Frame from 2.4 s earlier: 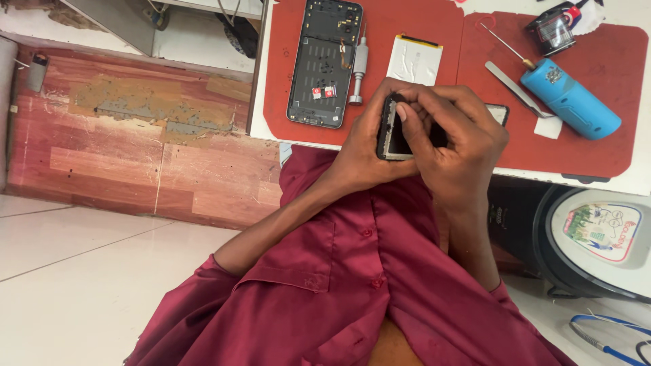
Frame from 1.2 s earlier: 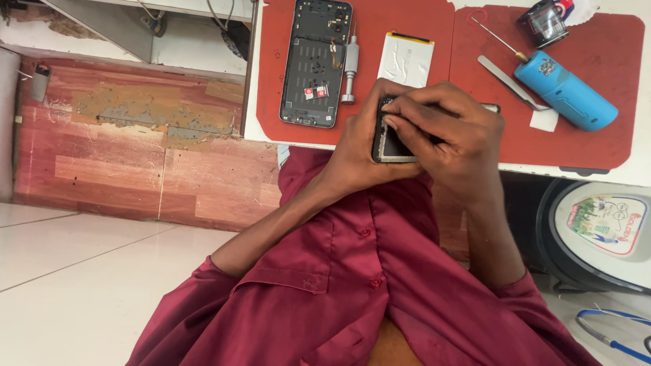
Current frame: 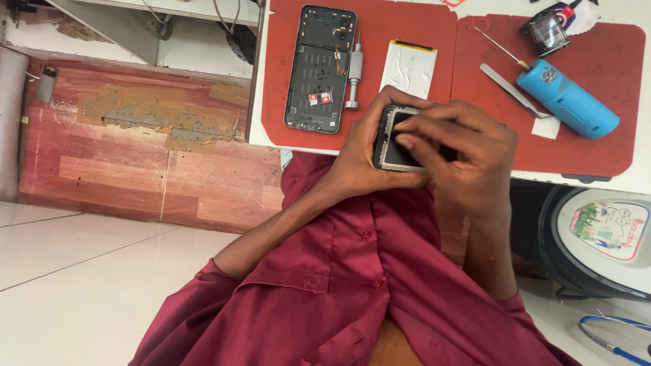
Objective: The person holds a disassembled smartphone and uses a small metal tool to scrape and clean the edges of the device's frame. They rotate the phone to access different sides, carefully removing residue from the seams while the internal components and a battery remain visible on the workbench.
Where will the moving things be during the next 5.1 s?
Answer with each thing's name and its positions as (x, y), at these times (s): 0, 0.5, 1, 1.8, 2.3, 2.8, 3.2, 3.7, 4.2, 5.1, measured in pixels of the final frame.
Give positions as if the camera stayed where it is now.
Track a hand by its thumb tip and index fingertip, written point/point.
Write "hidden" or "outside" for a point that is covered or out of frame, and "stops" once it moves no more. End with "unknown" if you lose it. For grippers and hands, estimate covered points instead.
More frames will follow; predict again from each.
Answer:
smartphone mid-frame with black panel: (434, 144) (470, 174) (554, 242) (589, 293) (571, 285) (564, 290) (413, 112) (413, 117) stops
small dark metal scraper blade: (395, 131) hidden hidden hidden hidden hidden (484, 87) (417, 68) (403, 59) (385, 69)
left hand: (426, 178)/(417, 115) (468, 222)/(473, 113) (522, 320)/(591, 153) outside/(579, 112) outside/(535, 63) outside/(496, 90) (331, 68)/outside (350, 67)/(422, 39) (358, 68)/(425, 43) (363, 67)/(418, 53)
right hand: (401, 134)/(407, 116) (629, 106)/(607, 118) (447, 92)/(453, 87) (444, 95)/(449, 86) (450, 97)/(458, 86) (445, 101)/(450, 90) (488, 98)/(490, 87) (418, 84)/(430, 62) (405, 73)/(418, 55) (388, 80)/(401, 63)

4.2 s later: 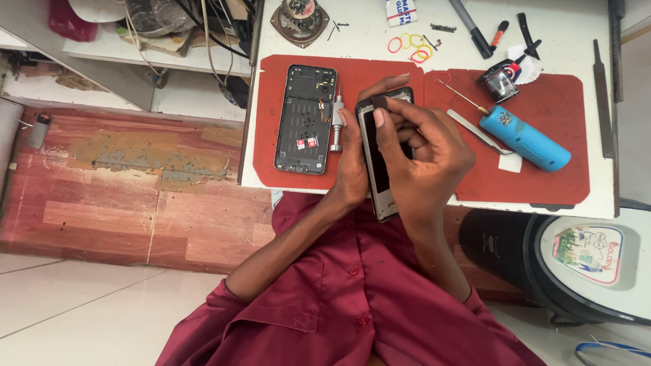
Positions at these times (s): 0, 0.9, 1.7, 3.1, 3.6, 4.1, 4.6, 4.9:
small dark metal scraper blade: (378, 103) (363, 112) (367, 110) (386, 107) (377, 118) (378, 113) (385, 108) (372, 118)
left hand: (339, 111)/(398, 87) (344, 110)/(392, 96) (348, 111)/(398, 96) (357, 112)/(402, 101) (360, 114)/(406, 111) (360, 117)/(402, 106) (354, 114)/(400, 107) (356, 118)/(400, 113)
right hand: (381, 114)/(391, 99) (367, 121)/(377, 106) (371, 122)/(381, 110) (388, 118)/(398, 107) (383, 128)/(389, 117) (384, 127)/(394, 115) (388, 121)/(395, 110) (380, 127)/(386, 116)

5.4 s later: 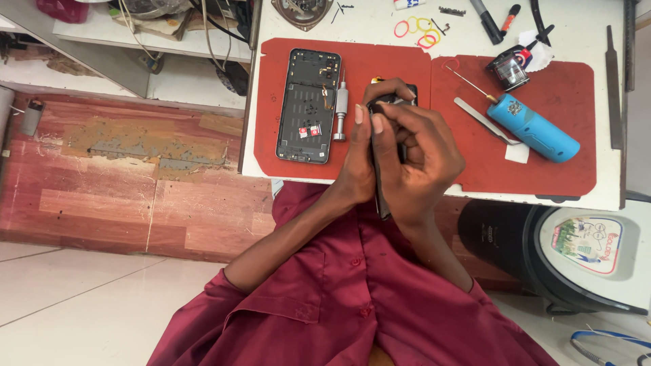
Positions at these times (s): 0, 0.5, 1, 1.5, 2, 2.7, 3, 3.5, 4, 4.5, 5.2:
smartphone mid-frame with black panel: (395, 154) (396, 154) (393, 156) (393, 152) (394, 154) (393, 159) (391, 160) (392, 154) (392, 151) (390, 151) (423, 107)
small dark metal scraper blade: (374, 109) (393, 103) (390, 103) (366, 112) (368, 111) (383, 102) (375, 126) (372, 148) (373, 156) (393, 145) (409, 132)
left hand: (357, 109)/(404, 103) (357, 109)/(408, 95) (354, 111)/(404, 95) (352, 107)/(406, 93) (355, 105)/(407, 95) (362, 114)/(400, 108) (359, 92)/(417, 98) (358, 85)/(415, 96) (360, 85)/(417, 97) (355, 85)/(415, 92) (383, 109)/(411, 115)
right hand: (382, 120)/(389, 108) (396, 114)/(403, 103) (394, 113)/(401, 104) (372, 123)/(380, 111) (374, 123)/(383, 111) (388, 109)/(394, 95) (378, 130)/(383, 112) (375, 153)/(377, 140) (378, 165)/(381, 146) (397, 152)/(400, 138) (409, 137)/(419, 130)

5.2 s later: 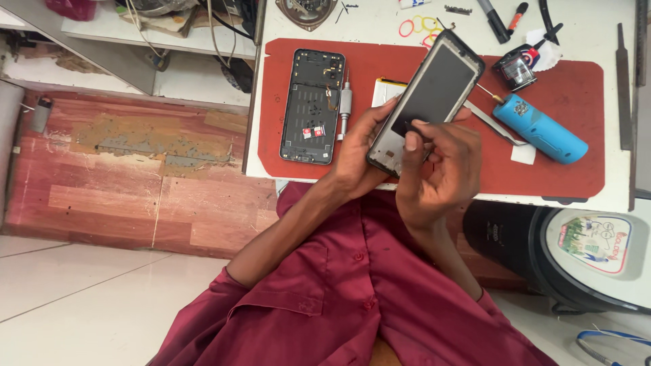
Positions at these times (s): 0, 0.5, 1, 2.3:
smartphone mid-frame with black panel: (426, 104) (419, 113) (417, 120) (417, 107)
small dark metal scraper blade: (412, 128) (432, 109) (419, 111) hidden
left hand: (385, 106)/(413, 112) (376, 104)/(410, 101) (388, 105)/(414, 62) (391, 111)/(409, 59)
right hand: (411, 133)/(421, 127) (430, 115)/(440, 113) (418, 117)/(428, 113) (433, 114)/(449, 93)

